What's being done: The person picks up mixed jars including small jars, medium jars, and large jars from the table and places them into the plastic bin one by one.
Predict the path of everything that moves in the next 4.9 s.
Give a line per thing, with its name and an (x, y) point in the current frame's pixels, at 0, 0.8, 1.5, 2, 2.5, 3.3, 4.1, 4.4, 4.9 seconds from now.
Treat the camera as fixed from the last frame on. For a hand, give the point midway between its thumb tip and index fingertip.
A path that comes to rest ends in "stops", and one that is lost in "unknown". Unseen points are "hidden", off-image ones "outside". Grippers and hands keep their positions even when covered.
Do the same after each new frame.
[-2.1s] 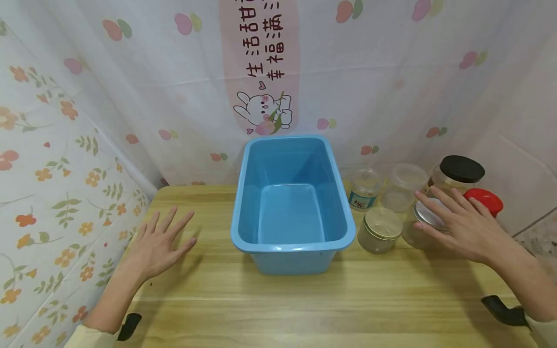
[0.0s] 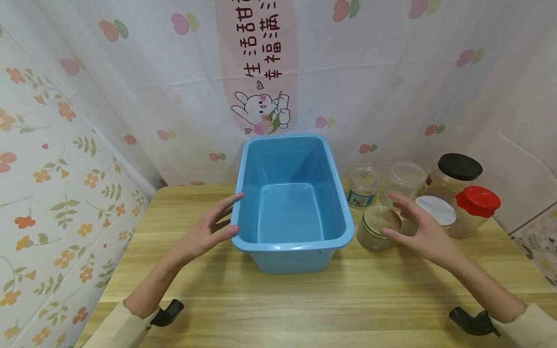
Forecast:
small clear jar with gold lid: (379, 229) (379, 229) (379, 229) (378, 228) (377, 230) (379, 225) (378, 215) (381, 213) (388, 202)
right hand: (390, 215) (387, 220) (387, 221) (385, 222) (386, 223) (386, 218) (387, 208) (389, 205) (397, 195)

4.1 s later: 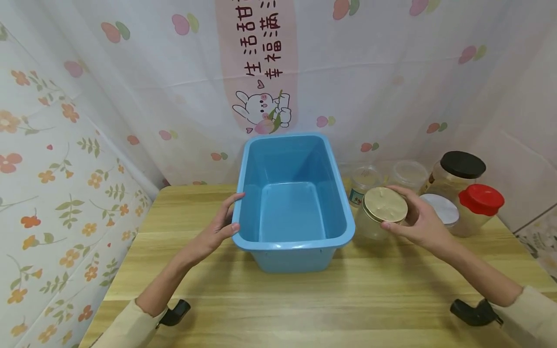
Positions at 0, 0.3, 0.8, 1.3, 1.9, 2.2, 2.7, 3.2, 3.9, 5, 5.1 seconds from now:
small clear jar with gold lid: (380, 214) (382, 212) (390, 200) (393, 191) (387, 181) (382, 178) (369, 174) (359, 171) (331, 176) (282, 230) (282, 230)
right hand: (389, 207) (391, 204) (399, 193) (401, 184) (392, 175) (384, 174) (366, 171) (351, 171) (314, 184) (291, 200) (292, 200)

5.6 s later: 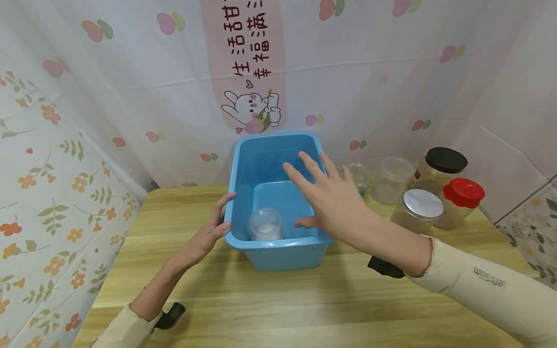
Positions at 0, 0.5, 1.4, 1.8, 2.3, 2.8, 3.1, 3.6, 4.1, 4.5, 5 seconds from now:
right hand: (292, 197) (305, 188) (335, 175) (347, 172) (356, 177) (370, 176) (377, 175) (391, 176) (399, 176) (405, 180) (415, 184)

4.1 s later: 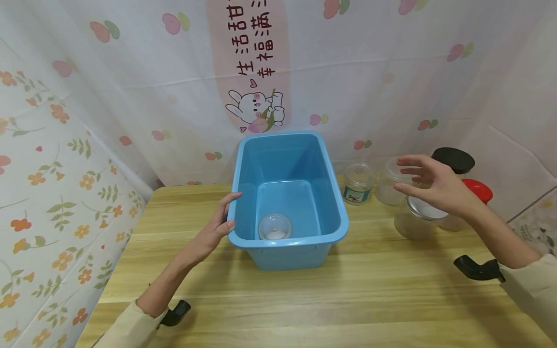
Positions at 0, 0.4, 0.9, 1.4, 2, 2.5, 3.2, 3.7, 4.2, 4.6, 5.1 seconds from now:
right hand: (403, 176) (410, 180) (420, 185) (429, 190) (431, 196) (429, 201) (430, 206) (429, 207) (427, 205) (426, 202) (425, 200)

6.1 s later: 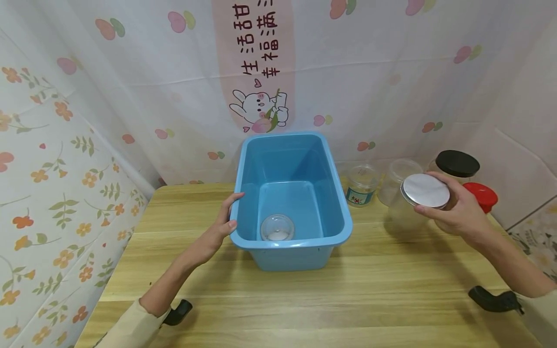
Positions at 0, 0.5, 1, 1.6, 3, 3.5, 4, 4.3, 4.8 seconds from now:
medium clear jar with silver lid: (416, 204) (410, 199) (404, 191) (396, 184) (370, 165) (358, 158) (331, 161) (319, 170) (313, 177)
right hand: (427, 192) (419, 187) (413, 182) (402, 175) (371, 150) (351, 147) (313, 161) (297, 174) (292, 188)

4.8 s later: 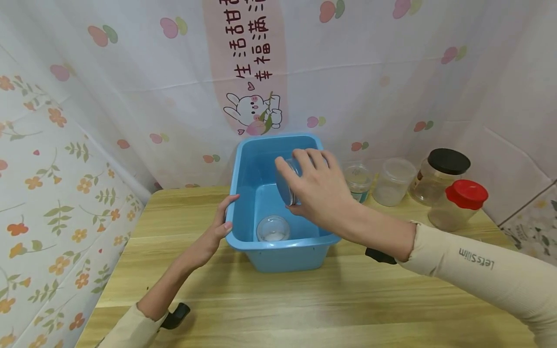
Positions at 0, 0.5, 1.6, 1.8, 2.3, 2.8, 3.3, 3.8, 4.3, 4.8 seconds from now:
medium clear jar with silver lid: (306, 178) (303, 179) (278, 190) stops
right hand: (286, 188) (282, 193) (310, 182) (323, 176) (347, 164) (358, 161) (366, 162) (361, 167) (361, 171) (361, 172)

